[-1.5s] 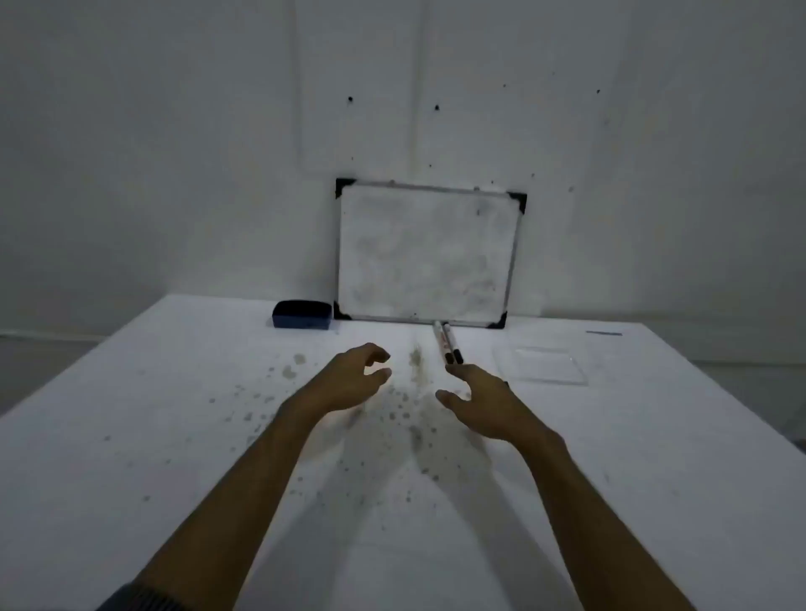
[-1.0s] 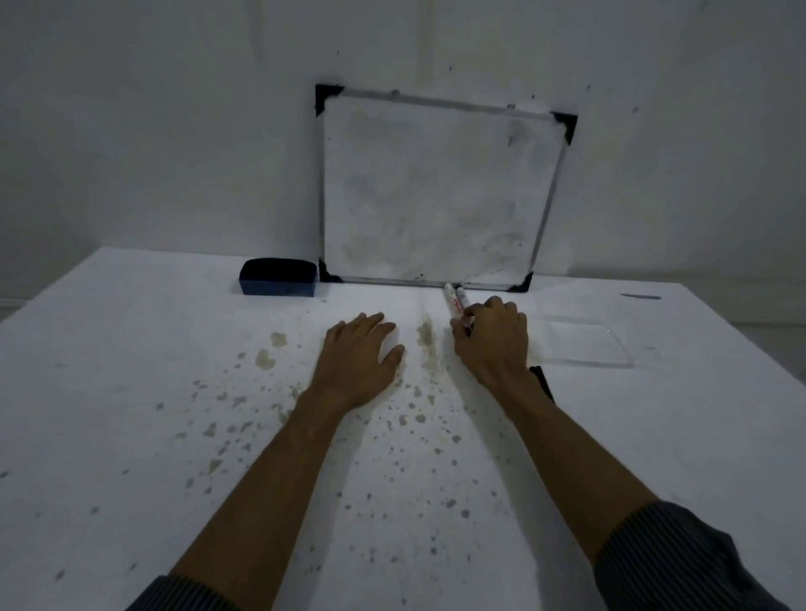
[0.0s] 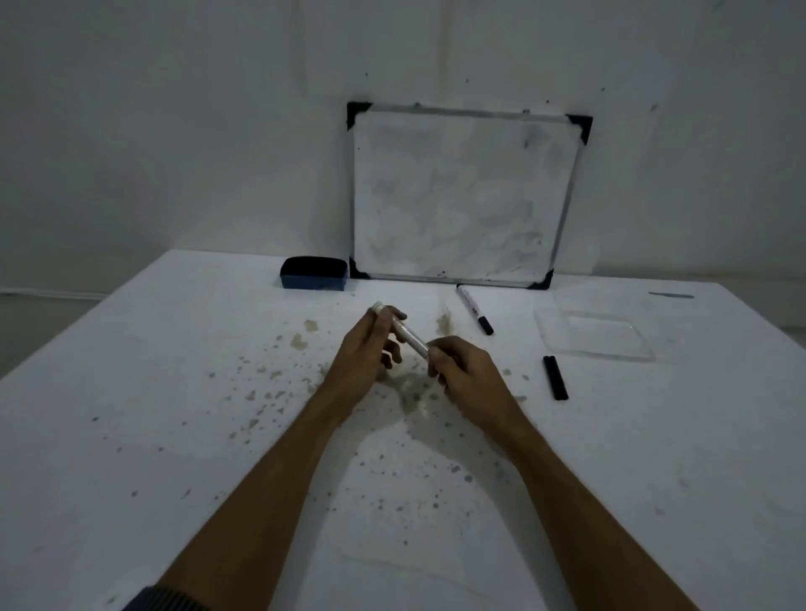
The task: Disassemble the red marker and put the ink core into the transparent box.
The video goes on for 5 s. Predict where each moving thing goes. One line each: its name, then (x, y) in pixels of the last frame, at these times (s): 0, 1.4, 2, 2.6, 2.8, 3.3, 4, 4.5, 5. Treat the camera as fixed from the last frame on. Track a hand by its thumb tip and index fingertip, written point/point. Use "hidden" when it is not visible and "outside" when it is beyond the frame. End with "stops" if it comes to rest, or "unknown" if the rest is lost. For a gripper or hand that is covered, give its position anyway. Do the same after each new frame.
white marker with red label and black cap: (411, 338) (423, 367) (430, 371) (426, 373) (435, 381) (443, 360) (428, 353) (461, 324) (440, 327)
left hand: (387, 309)/(406, 319) (419, 346)/(420, 384) (417, 343)/(421, 369) (413, 341)/(409, 370) (410, 333)/(402, 379) (404, 340)/(395, 354) (413, 335)/(416, 335) (420, 335)/(423, 339) (412, 349)/(444, 354)
right hand: (433, 349)/(423, 352) (427, 352)/(436, 388) (425, 347)/(430, 388) (420, 348)/(423, 389) (416, 352)/(423, 389) (442, 347)/(430, 370) (425, 354)/(429, 347) (447, 326)/(438, 331) (425, 337)/(424, 338)

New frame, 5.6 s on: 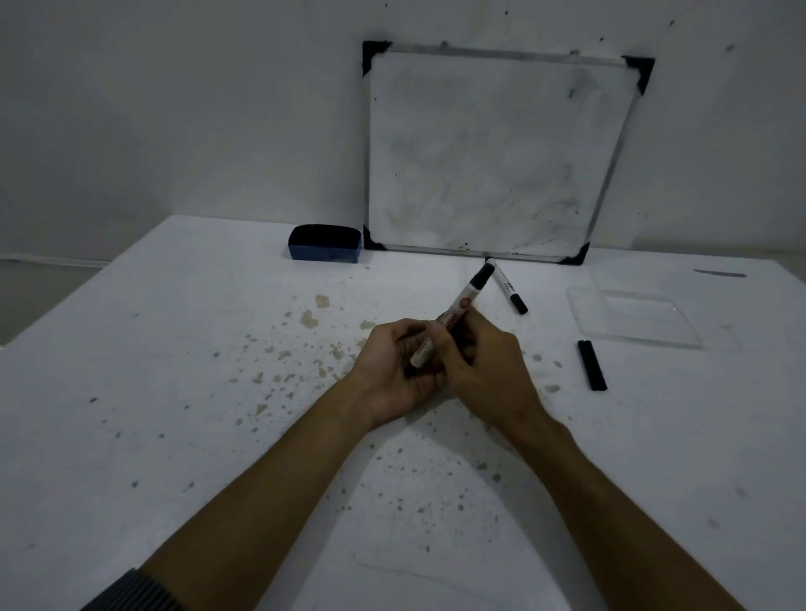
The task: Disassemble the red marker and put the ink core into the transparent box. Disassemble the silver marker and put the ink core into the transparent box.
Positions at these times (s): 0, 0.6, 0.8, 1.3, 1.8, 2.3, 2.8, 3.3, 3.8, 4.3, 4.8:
white marker with red label and black cap: (452, 316) (520, 313) (486, 306) (477, 336) (531, 341) (531, 341) (531, 341) (531, 341) (519, 351) (553, 360) (544, 360)
dark ink core: (424, 363) (407, 353) (405, 346) (419, 327) (550, 286) (659, 290) (651, 319) stops
left hand: (432, 326)/(465, 331) (427, 333)/(452, 353) (414, 323)/(439, 326) (418, 315)/(424, 305) (543, 279)/(534, 274) (656, 287)/(650, 282) (666, 285)/(656, 281) (482, 335)/(494, 321) (493, 355)/(498, 316) (541, 350)/(542, 353) (529, 352)/(533, 336)
right hand: (433, 322)/(434, 329) (509, 304)/(488, 324) (489, 316)/(483, 330) (466, 344)/(481, 326) (606, 348)/(596, 345) (658, 370)/(678, 356) (660, 370)/(676, 354) (542, 357)/(548, 344) (520, 354)/(519, 344) (607, 350)/(608, 343) (587, 366)/(602, 366)

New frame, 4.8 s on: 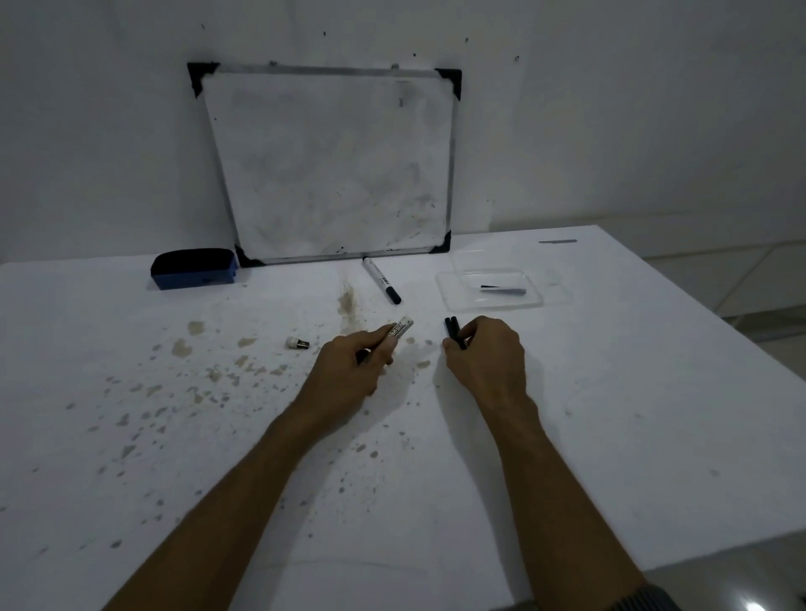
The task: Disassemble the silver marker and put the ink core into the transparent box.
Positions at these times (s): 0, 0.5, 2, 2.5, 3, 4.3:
white marker with red label and black cap: (384, 340) (348, 335) (312, 356) (210, 327) (285, 345) (319, 331)
small white marker end plug: (297, 344) (297, 344) (297, 344) (297, 344) (354, 324) (348, 305)
black refill ink core: (453, 333) (412, 305) (366, 311) hidden hidden hidden
left hand: (389, 336)/(396, 322) (356, 330)/(363, 314) (335, 325)/(351, 346) (224, 313)/(235, 339) (298, 337)/(307, 308) (318, 327)/(333, 307)
right hand: (449, 339)/(463, 336) (424, 311)/(422, 315) (376, 316)/(367, 307) (285, 355)/(298, 322) (355, 311)/(343, 305) (356, 304)/(352, 294)

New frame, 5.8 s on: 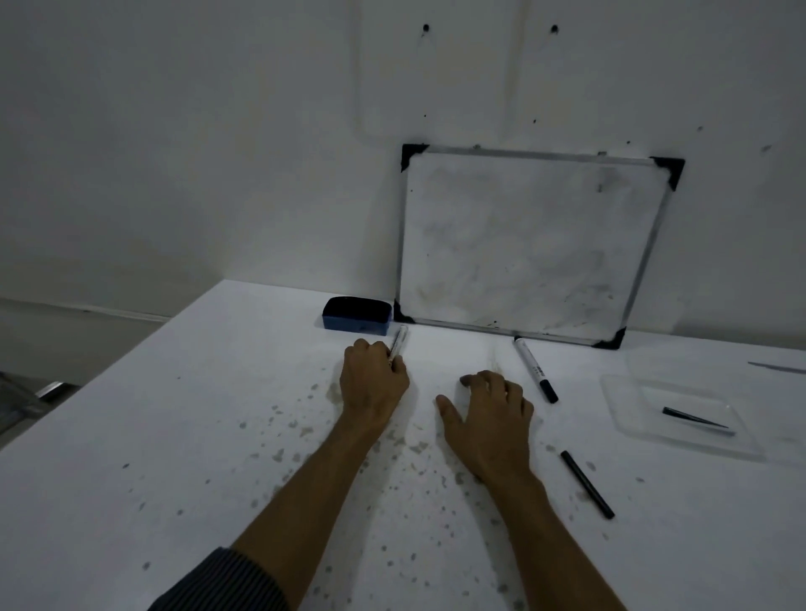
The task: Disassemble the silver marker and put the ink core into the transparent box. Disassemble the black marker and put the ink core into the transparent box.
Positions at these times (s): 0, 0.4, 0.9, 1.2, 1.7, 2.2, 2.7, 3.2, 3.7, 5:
white marker with black cap: (535, 369) (535, 369) (535, 369) (534, 367) (489, 401) (461, 420) (473, 430) (478, 443) (463, 449) (463, 440)
small black marker end plug: hidden hidden hidden hidden (486, 341) (479, 415) hidden hidden hidden (480, 440)
left hand: (398, 356)/(386, 360) (427, 389)/(405, 365) (495, 420)/(478, 387) (495, 418)/(481, 388) (484, 348)/(501, 357) (466, 421)/(472, 402) (479, 427)/(479, 426) (492, 442)/(491, 434) (481, 450)/(488, 440) (476, 433)/(479, 404)
right hand: (443, 396)/(466, 378) (461, 397)/(467, 382) (547, 389)/(567, 379) (543, 383)/(552, 384) (507, 438)/(500, 433) (492, 407)/(487, 417) (494, 409)/(480, 440) (508, 401)/(496, 451) (498, 407)/(499, 471) (487, 419)/(484, 416)

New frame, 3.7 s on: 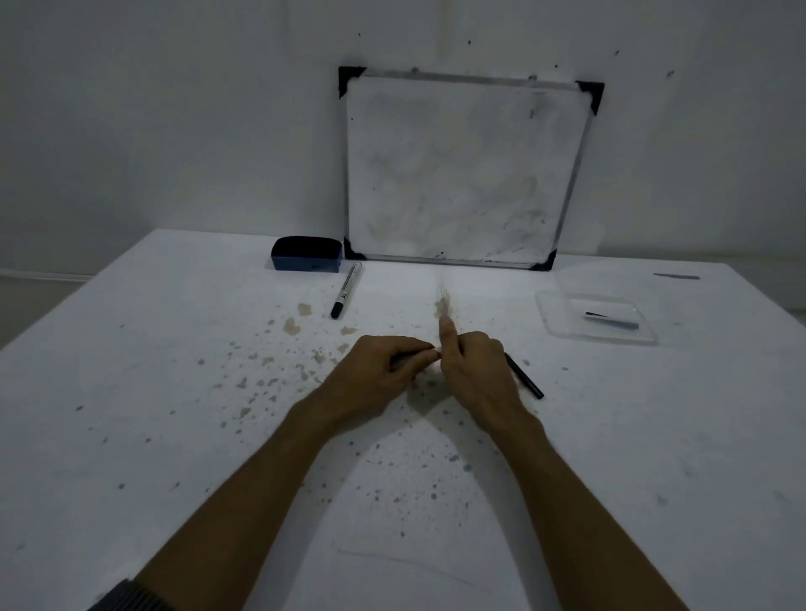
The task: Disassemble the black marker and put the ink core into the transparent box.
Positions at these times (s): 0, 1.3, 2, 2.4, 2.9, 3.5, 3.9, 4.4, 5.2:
white marker with black cap: (417, 357) (415, 349) (406, 297) (419, 306) (407, 312) (398, 308) (401, 336) (453, 334) (453, 334)
black ink core: hidden hidden hidden (472, 340) (466, 343) (472, 325) (468, 328) (584, 353) (603, 312)
left hand: (432, 354)/(439, 347) (427, 339)/(428, 317) (427, 302)/(430, 302) (436, 313)/(441, 314) (421, 313)/(428, 316) (392, 317)/(389, 336) (397, 341)/(383, 333) (529, 317)/(517, 315) (536, 302)/(520, 295)
right hand: (446, 317)/(449, 371) (436, 325)/(433, 326) (475, 314)/(441, 327) (463, 320)/(444, 334) (454, 328)/(445, 336) (481, 318)/(470, 314) (470, 320)/(463, 316) (587, 354)/(583, 346) (613, 309)/(604, 310)

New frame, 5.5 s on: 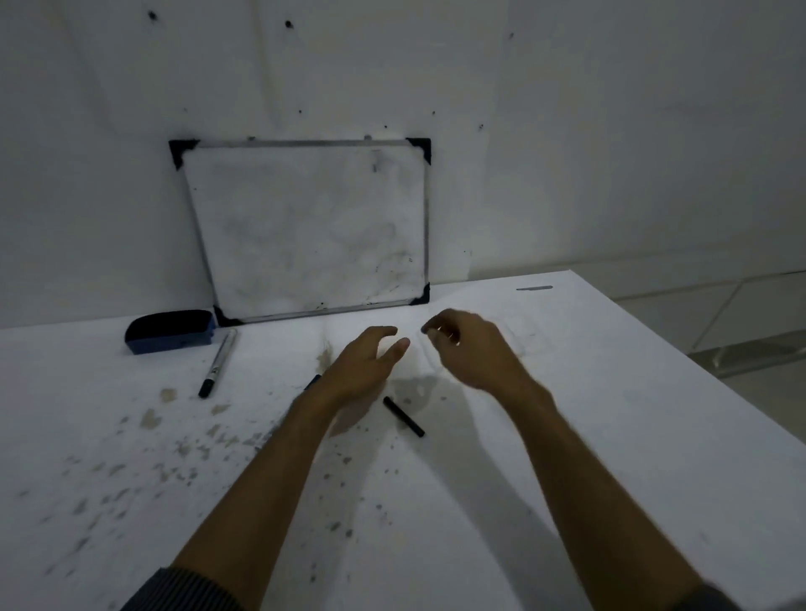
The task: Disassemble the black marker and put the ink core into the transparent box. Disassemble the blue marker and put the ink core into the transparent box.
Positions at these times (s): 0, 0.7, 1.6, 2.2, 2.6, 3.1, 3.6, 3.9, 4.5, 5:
white marker with black cap: (310, 385) (268, 434) (238, 436) (246, 449) (254, 457) (212, 452) (245, 449) (249, 449) (249, 451) (241, 428)
small black marker end plug: (309, 412) (309, 412) (309, 412) (309, 412) (309, 412) (309, 412) (332, 388) (327, 396) (319, 408) (301, 363)
black refill ink core: (404, 417) (334, 392) (331, 377) (341, 387) (340, 394) hidden hidden hidden hidden hidden
left hand: (406, 338)/(395, 328) (284, 430)/(272, 422) (281, 379)/(303, 393) (303, 409)/(312, 384) (312, 417)/(324, 398) (267, 395)/(281, 406) (294, 411)/(308, 413) (296, 413)/(309, 405) (295, 414)/(306, 434) (274, 411)/(279, 396)
right hand: (432, 332)/(425, 331) (338, 387)/(339, 382) (346, 375)/(341, 370) (356, 372)/(343, 384) (345, 384)/(342, 366) (308, 415)/(309, 393) (345, 387)/(332, 373) (336, 392)/(326, 383) (326, 405)/(319, 394) (306, 364)/(298, 364)

